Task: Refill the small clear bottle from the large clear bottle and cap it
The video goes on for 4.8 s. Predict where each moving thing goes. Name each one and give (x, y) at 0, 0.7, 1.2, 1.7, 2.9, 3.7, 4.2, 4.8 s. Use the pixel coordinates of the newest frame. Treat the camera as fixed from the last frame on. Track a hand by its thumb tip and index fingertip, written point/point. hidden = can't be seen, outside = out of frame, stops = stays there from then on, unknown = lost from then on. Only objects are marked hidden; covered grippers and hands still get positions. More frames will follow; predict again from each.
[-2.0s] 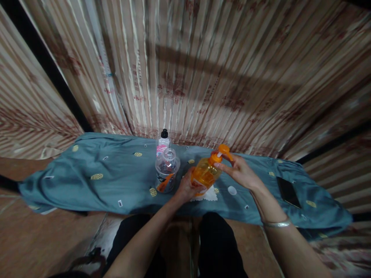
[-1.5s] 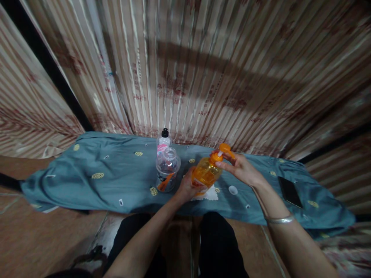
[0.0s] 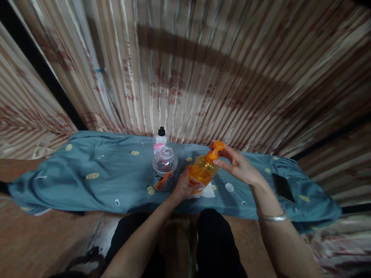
right hand: (213, 163)/(209, 146) (212, 164)/(209, 158) (211, 163)/(208, 158) (206, 156)/(211, 155) (207, 159)/(213, 154) (207, 159)/(211, 154) (207, 159)/(212, 153) (207, 159)/(212, 151)

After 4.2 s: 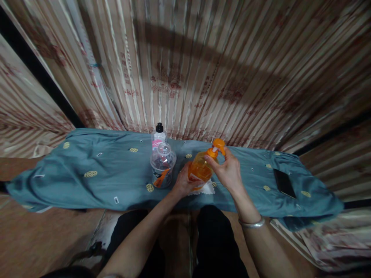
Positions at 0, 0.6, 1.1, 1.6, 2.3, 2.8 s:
white tissue: (206, 188) (206, 188) (206, 188) (206, 188) (215, 183) (214, 158)
right hand: (206, 155)/(212, 149) (207, 156)/(211, 146) (208, 154)/(209, 148) (215, 174)/(214, 166) (221, 179)/(221, 180) (205, 159)/(207, 152)

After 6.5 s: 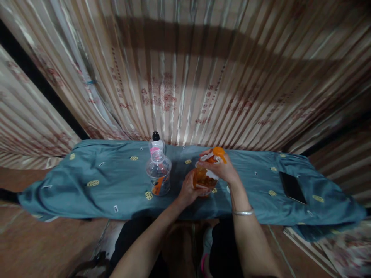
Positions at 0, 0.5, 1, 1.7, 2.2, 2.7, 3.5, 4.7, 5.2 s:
orange pump bottle: (206, 173) (208, 170) (207, 172) (205, 171) (210, 179) (209, 177) (204, 175) (196, 177) (194, 174)
white tissue: (211, 165) (214, 179) (219, 172) (216, 181) (217, 182) (218, 183) (215, 182) (209, 190) (204, 206)
left hand: (209, 191)/(200, 171) (200, 178)/(199, 170) (209, 191)/(201, 171) (202, 190)/(194, 172) (217, 200)/(200, 168) (213, 198)/(202, 169) (199, 189)/(195, 172) (205, 197)/(197, 179) (206, 191)/(195, 174)
right hand: (197, 162)/(201, 157) (199, 178)/(220, 168) (217, 153)/(207, 159) (218, 165)/(211, 163) unknown

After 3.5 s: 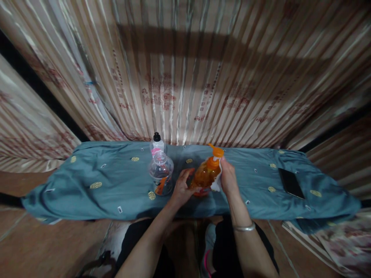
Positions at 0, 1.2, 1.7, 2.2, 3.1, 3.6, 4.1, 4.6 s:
orange pump bottle: (206, 174) (198, 176) (196, 173) (200, 173) (201, 173) (202, 176) (205, 174) (209, 173)
white tissue: (217, 181) (211, 189) (207, 204) (204, 206) (217, 181) (194, 162) (215, 184) (223, 176)
left hand: (201, 188)/(197, 171) (207, 195)/(199, 178) (208, 189)/(197, 173) (207, 190)/(196, 167) (208, 191)/(199, 168) (209, 194)/(200, 173) (210, 191)/(201, 168) (204, 186)/(196, 166)
right hand: (221, 156)/(213, 160) (204, 168)/(202, 171) (207, 180)/(198, 183) (211, 180)/(204, 181) (232, 172)/(213, 164) (204, 158)/(195, 159) (220, 176)/(211, 165) (213, 176)/(218, 164)

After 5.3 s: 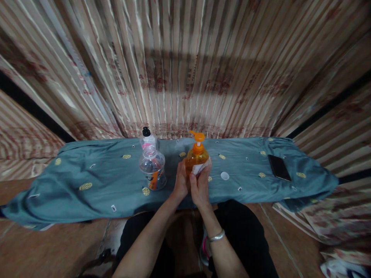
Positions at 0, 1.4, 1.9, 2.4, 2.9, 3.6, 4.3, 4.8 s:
orange pump bottle: (197, 158) (197, 155) (200, 157) (192, 158) (190, 156) (203, 157) (223, 148) (233, 142)
white tissue: (199, 168) (207, 153) (210, 184) (211, 179) (199, 183) (204, 191) (205, 179) (203, 179)
left hand: (195, 172)/(190, 159) (182, 159)/(194, 158) (204, 172)/(193, 157) (195, 171)/(187, 156) (195, 169)/(185, 157) (206, 171)/(198, 157) (194, 180)/(195, 171) (187, 183)/(190, 178)
right hand: (191, 174)/(208, 160) (196, 174)/(192, 158) (214, 184)/(211, 176) (213, 174)/(213, 168) (203, 174)/(201, 164) (195, 179)/(205, 157) (212, 158)/(224, 148) (222, 150)/(237, 144)

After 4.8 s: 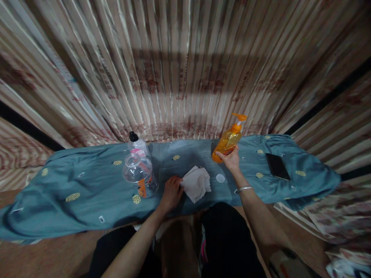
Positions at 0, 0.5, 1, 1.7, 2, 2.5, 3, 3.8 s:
white tissue: (196, 184) (195, 182) (186, 184) (183, 189) stops
small clear bottle with black cap and pink label: (137, 150) (137, 150) (137, 150) (137, 150) (137, 150) (139, 153) (172, 150) (187, 171)
left hand: (181, 188)/(184, 182) (184, 178)/(182, 171) (176, 188)/(172, 174) (127, 194)/(105, 179) (118, 174)/(113, 168) (152, 188)/(127, 174) (151, 189)/(126, 176) (194, 182)/(182, 164)
right hand: (217, 152)/(233, 144) (189, 198)/(189, 192) (180, 188)/(175, 185) (194, 178)/(192, 177) (175, 170)/(174, 162) (131, 154)/(136, 141) (168, 149)/(180, 134) (183, 170)/(190, 152)

